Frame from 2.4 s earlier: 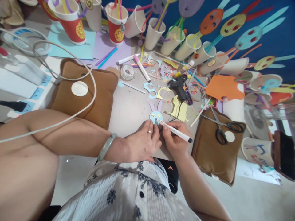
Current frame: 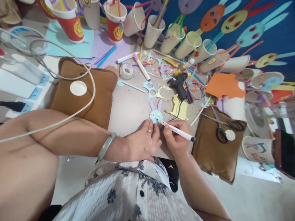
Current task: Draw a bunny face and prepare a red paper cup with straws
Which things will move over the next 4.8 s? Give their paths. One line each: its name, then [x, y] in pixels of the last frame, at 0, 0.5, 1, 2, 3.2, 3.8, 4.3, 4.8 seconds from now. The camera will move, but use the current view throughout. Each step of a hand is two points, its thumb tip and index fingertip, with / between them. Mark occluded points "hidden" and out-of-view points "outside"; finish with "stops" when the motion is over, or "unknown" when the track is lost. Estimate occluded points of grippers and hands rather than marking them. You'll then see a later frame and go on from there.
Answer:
white marker with black end: [178, 131] [178, 132] [177, 131] [177, 132] [179, 132] [188, 133] [189, 134] [180, 131]
right hand: [165, 124]/[167, 126] [166, 125]/[167, 126] [165, 125]/[166, 126] [164, 126]/[164, 126] [167, 125]/[168, 126] [174, 125]/[178, 125] [176, 126]/[180, 125] [167, 125]/[169, 125]

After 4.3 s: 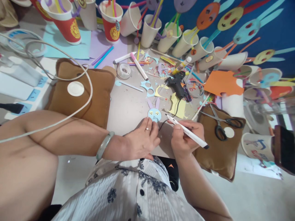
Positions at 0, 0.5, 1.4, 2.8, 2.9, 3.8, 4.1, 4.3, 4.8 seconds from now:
white marker with black end: [188, 132] [179, 129] stops
right hand: [174, 125]/[178, 123] [165, 123]/[167, 123] stops

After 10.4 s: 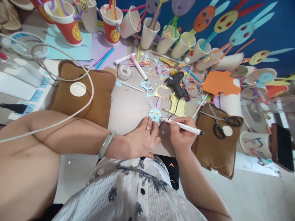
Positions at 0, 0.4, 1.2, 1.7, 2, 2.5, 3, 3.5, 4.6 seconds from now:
white marker with black end: [184, 126] [183, 126] [183, 127] [182, 127] [182, 127] [184, 127] [174, 126] [172, 126] [180, 127]
right hand: [171, 120]/[173, 122] [170, 121]/[172, 123] [170, 121]/[172, 123] [170, 121]/[171, 123] [170, 121]/[171, 123] [169, 122]/[173, 121] [164, 122]/[165, 121] [162, 122]/[162, 121] [167, 123]/[170, 121]

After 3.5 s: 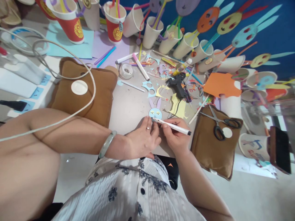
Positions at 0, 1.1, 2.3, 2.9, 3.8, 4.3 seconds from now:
white marker with black end: [173, 126] [181, 127] [172, 126] [184, 112] [207, 85] [188, 90]
left hand: [153, 155]/[158, 132] [153, 155]/[158, 133] [154, 155]/[156, 133] [157, 157]/[155, 132] [160, 91]/[159, 91] [153, 94]/[157, 92]
right hand: [163, 123]/[163, 122] [168, 124]/[171, 122] [162, 123]/[163, 122] unknown

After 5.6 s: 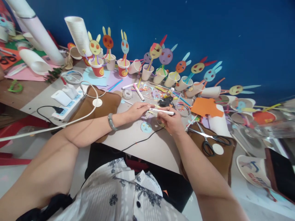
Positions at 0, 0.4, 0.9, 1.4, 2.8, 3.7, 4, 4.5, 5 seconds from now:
white marker with black end: [161, 111] [155, 119] [154, 120] [181, 107] [184, 115] stops
left hand: [151, 106]/[155, 109] [149, 103]/[154, 110] [152, 105]/[157, 109] [147, 100]/[148, 104] [121, 99]/[124, 101] [118, 100]/[120, 101] [120, 100]/[122, 101] [119, 101]/[121, 102] [118, 99]/[121, 99]
right hand: [158, 112]/[158, 111] [151, 119]/[150, 119] [150, 121]/[151, 123] [176, 108]/[177, 103] [154, 120]/[153, 120] [154, 119]/[153, 119] [154, 120]/[153, 120] [152, 119]/[152, 120] [122, 115]/[122, 115]

